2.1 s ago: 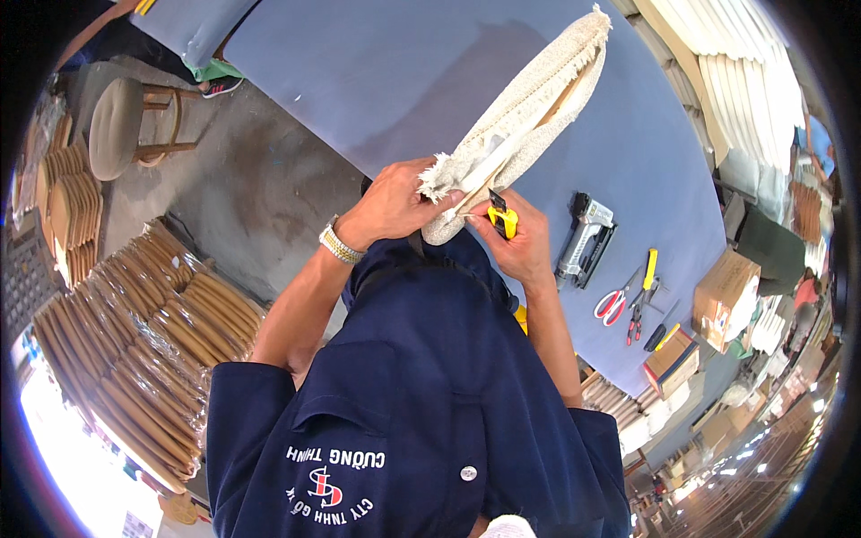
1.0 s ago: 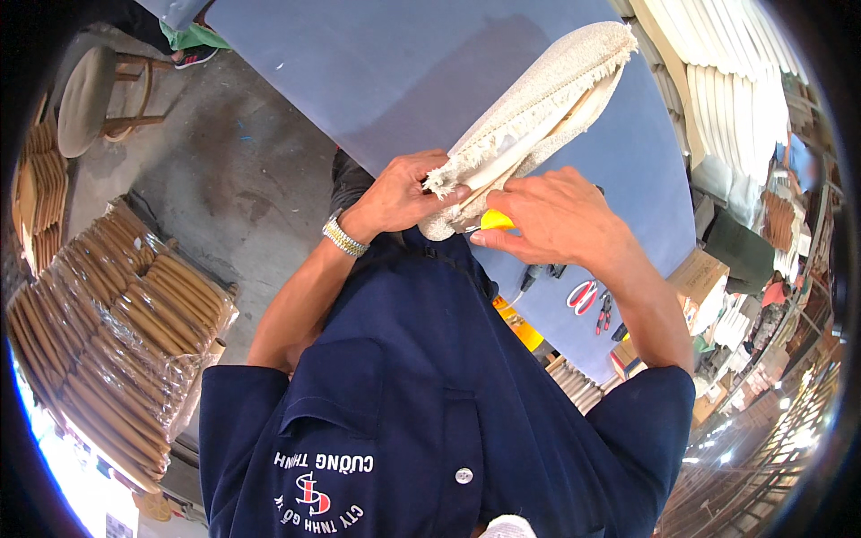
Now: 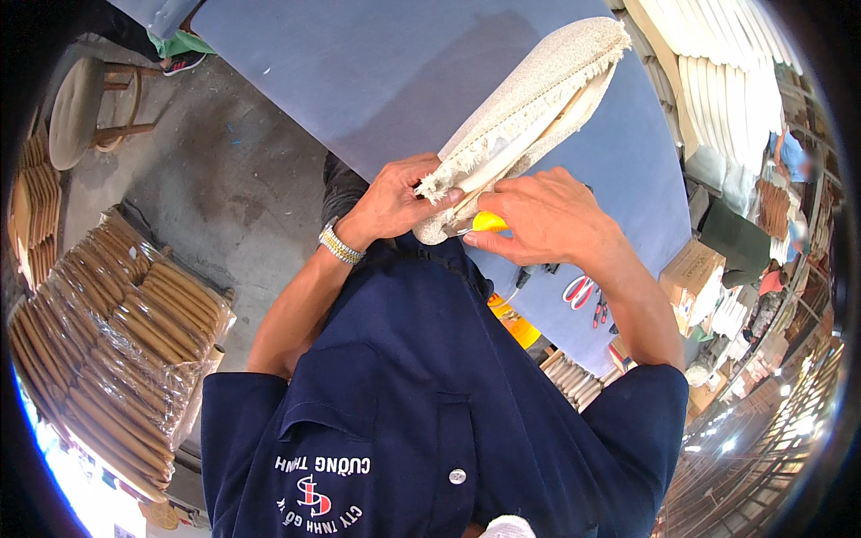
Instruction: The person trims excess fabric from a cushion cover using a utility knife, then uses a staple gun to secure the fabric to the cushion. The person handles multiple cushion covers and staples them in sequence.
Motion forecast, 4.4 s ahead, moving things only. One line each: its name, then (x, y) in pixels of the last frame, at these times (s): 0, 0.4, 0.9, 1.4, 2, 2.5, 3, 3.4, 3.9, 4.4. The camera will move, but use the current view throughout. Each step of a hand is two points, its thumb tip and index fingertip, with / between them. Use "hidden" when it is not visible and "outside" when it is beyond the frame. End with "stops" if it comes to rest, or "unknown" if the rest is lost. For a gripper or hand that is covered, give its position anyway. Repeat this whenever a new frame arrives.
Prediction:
cream fabric-covered cushion: (525, 121) (525, 123) (530, 127) (533, 132) (511, 108) (429, 119) (444, 91) (488, 105) (498, 52) (496, 52)
yellow utility knife: (490, 222) (488, 226) (486, 235) (497, 239) (602, 123) (491, 125) (481, 134) (592, 33) outside outside
left hand: (458, 198)/(458, 179) (456, 201)/(458, 181) (460, 208)/(457, 194) (465, 214)/(460, 202) (438, 223)/(426, 179) (318, 81)/(347, 54) outside (514, 5)/outside outside outside
right hand: (477, 240)/(496, 216) (474, 241)/(499, 219) (475, 254)/(504, 229) (485, 261)/(514, 237) (576, 128)/(584, 82) (475, 138)/(475, 113) (458, 117)/(455, 116) (589, 16)/(593, 8) outside (524, 6)/outside

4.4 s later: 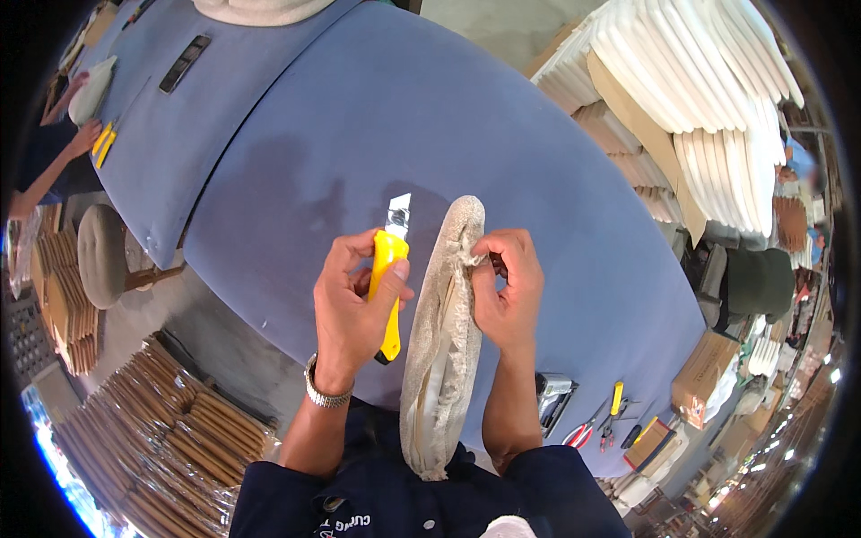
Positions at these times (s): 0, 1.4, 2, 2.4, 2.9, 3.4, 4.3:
cream fabric-covered cushion: (443, 336) (450, 348) (444, 350) (453, 349) (452, 352) (449, 344) (462, 349)
yellow utility knife: (389, 282) (441, 264) (446, 265) (444, 279) (441, 250) (425, 267) (440, 265)
left hand: (402, 265)/(382, 239) (443, 289)/(436, 237) (440, 289)/(445, 239) (445, 298)/(440, 246) (458, 268)/(431, 202) (451, 262)/(425, 194) (465, 262)/(441, 191)
right hand: (468, 263)/(474, 248) (469, 251)/(482, 248) (469, 254)/(480, 251) (481, 244)/(495, 241) (486, 237)/(493, 239) (480, 240)/(488, 230) (499, 237)/(507, 234)

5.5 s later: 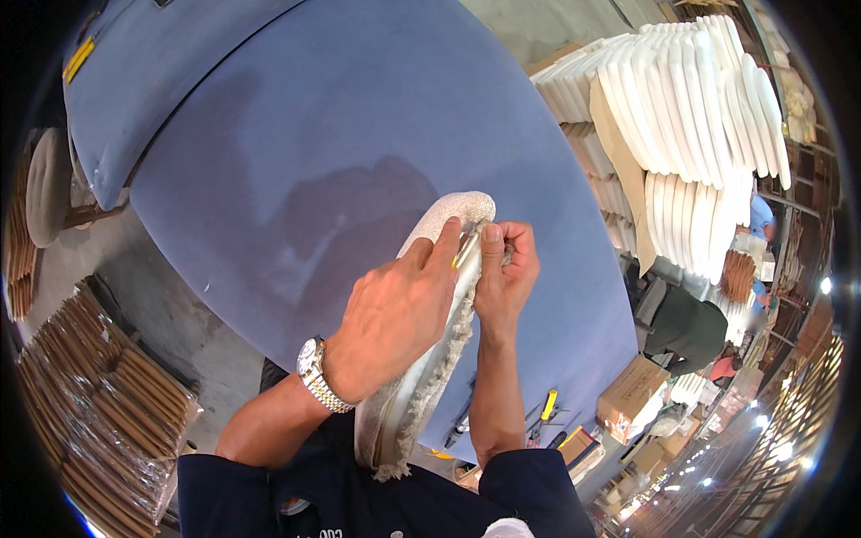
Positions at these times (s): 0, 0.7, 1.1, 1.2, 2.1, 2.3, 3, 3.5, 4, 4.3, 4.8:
cream fabric-covered cushion: (430, 350) (424, 343) (420, 342) (419, 340) (416, 320) (403, 338) (424, 292) (332, 301) (373, 297) (378, 301) (354, 323)
yellow utility knife: (453, 261) (445, 251) (412, 239) (403, 236) (310, 204) (445, 168) hidden hidden (521, 398) stops
left hand: (449, 277)/(451, 223) (452, 265)/(453, 218) (447, 271)/(457, 220) (446, 269)/(457, 219) (307, 194)/(294, 182) (455, 167)/(444, 143) (498, 182)/(496, 176) (240, 225)/(251, 201) (276, 341)/(279, 312) (267, 340)/(261, 305) (277, 349)/(267, 352)
right hand: (492, 224)/(487, 234) (489, 218)/(485, 229) (488, 219)/(483, 229) (487, 219)/(483, 228) (484, 216)/(490, 218) (497, 235)/(515, 203) (521, 338)/(517, 335) (432, 286)/(442, 266) (484, 309)/(507, 285) (519, 337)/(520, 318) (490, 363)/(511, 342)

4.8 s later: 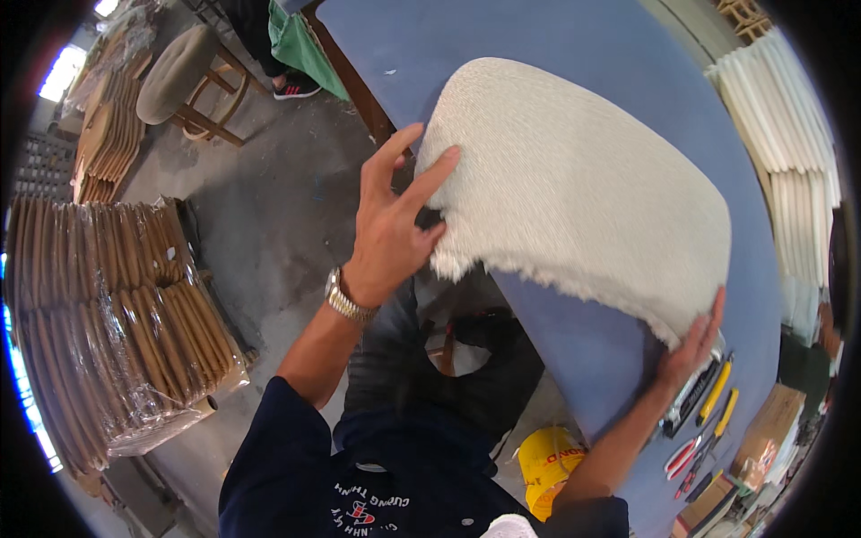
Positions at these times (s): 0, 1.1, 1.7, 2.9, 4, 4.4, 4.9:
cream fabric-covered cushion: (579, 195) (617, 216) (660, 283) (639, 247) (656, 270) (632, 224) (638, 212)
left hand: (448, 215)/(465, 155) (470, 172)/(449, 119) (440, 134)/(439, 107) (448, 142)/(446, 107) (438, 135)/(444, 111) (444, 136)/(446, 101) (465, 133)/(465, 113)
right hand: (703, 315)/(721, 290) (497, 144)/(490, 124) (450, 146)/(460, 128) (457, 139)/(452, 112) (450, 139)/(450, 107) (476, 124)/(467, 106) (482, 133)/(496, 111)

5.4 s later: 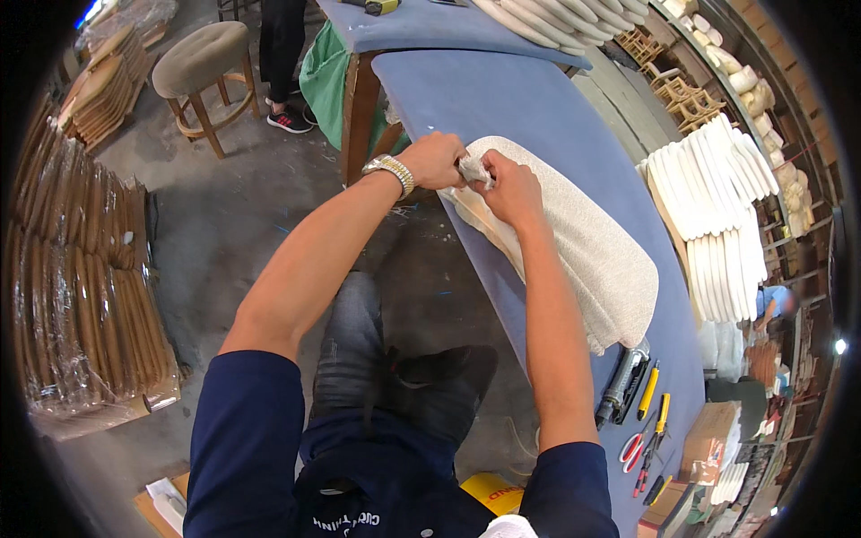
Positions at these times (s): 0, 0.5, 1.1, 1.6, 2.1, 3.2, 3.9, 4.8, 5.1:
cream fabric-covered cushion: (572, 242) (555, 234) (532, 241) (550, 242) (574, 244) (564, 252) (542, 238) (565, 266) (563, 273)
yellow and blue screwdriver: (662, 417) (662, 417) (650, 414) (736, 345) (528, 145) (505, 121) (690, 288) (624, 443) (624, 443)
left hand: (460, 186)/(458, 173) (420, 151)/(433, 151) (414, 170)/(433, 166) (440, 174)/(456, 170) (469, 183)/(467, 171) (453, 189)/(451, 174) (468, 138)/(472, 149) (492, 300)/(526, 225) (493, 293)/(525, 226)
right hand: (473, 184)/(483, 171) (464, 195)/(473, 164) (645, 429)/(659, 425) (732, 336)/(746, 328) (522, 105)/(534, 120) (482, 88)/(492, 100) (707, 266)/(694, 268) (531, 311)/(541, 291) (526, 324)/(536, 318)

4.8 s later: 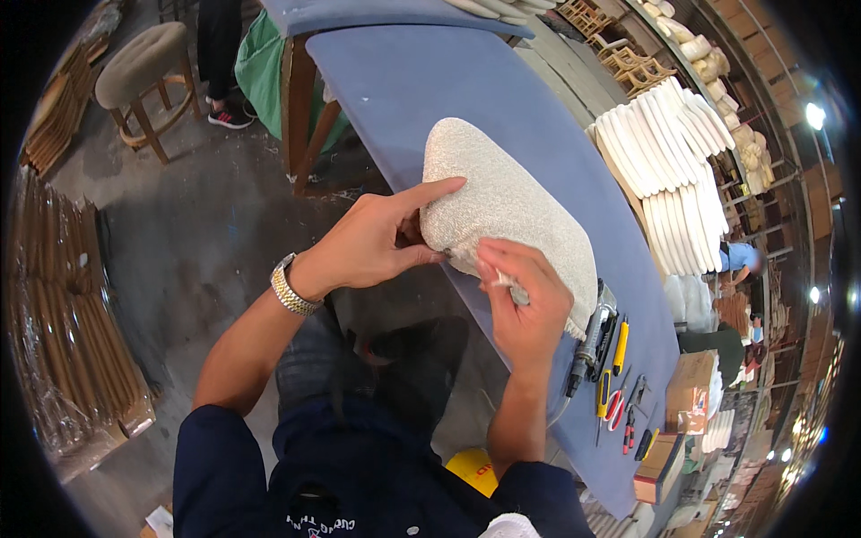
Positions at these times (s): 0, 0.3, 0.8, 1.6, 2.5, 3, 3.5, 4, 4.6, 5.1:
cream fabric-covered cushion: (509, 215) (507, 223) (557, 205) (539, 150) (545, 195) (541, 183) (550, 191) (543, 243) (505, 133) (502, 129)
left hand: (435, 261)/(461, 178) (436, 255)/(460, 179) (490, 239)/(493, 186) (452, 186)/(461, 160) (453, 253)/(468, 215) (448, 244)/(468, 211) (443, 252)/(461, 194) (442, 288)/(474, 239) (404, 108)/(396, 89) (399, 101)/(394, 85)
right hand: (479, 267)/(486, 244) (475, 281)/(484, 273) (538, 207)/(542, 208) (466, 191)/(479, 189) (478, 250)/(491, 224) (474, 239)/(481, 222) (469, 247)/(471, 233) (474, 311)/(481, 305) (559, 288)/(573, 282) (582, 223)/(585, 220)

